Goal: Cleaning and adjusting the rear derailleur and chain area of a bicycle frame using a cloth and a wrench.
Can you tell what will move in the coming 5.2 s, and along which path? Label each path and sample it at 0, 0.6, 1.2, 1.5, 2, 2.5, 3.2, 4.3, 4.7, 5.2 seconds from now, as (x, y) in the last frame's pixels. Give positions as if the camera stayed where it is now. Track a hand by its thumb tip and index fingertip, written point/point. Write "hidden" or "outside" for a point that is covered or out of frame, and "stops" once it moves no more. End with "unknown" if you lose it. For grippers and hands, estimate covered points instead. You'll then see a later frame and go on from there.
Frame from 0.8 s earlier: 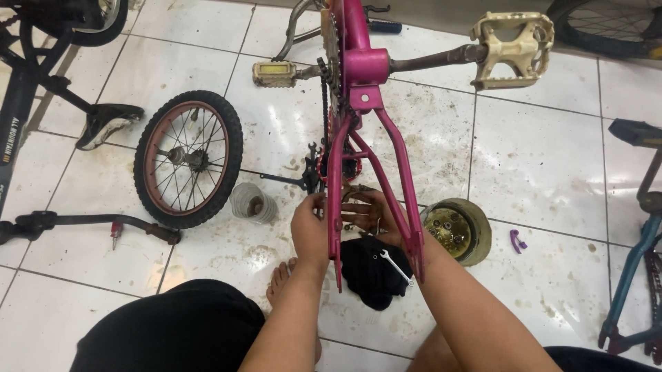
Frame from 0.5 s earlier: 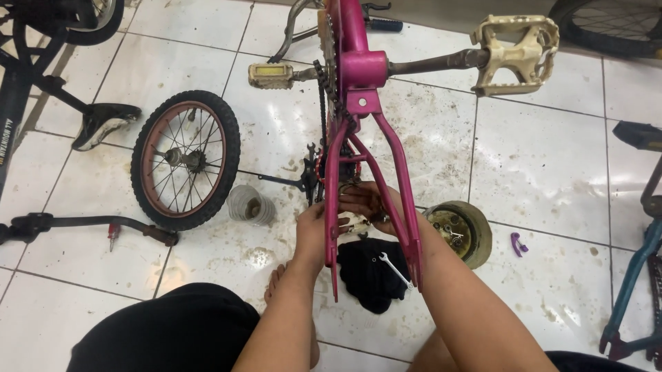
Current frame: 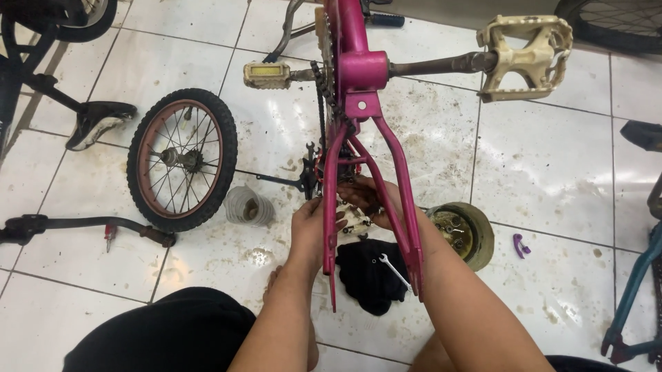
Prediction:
right hand: (361, 180)/(354, 180) (359, 175)/(354, 176) (359, 172)/(348, 174) (358, 178)/(346, 178) (357, 174)/(347, 176) (359, 177)/(348, 178) (364, 168)/(349, 175) stops

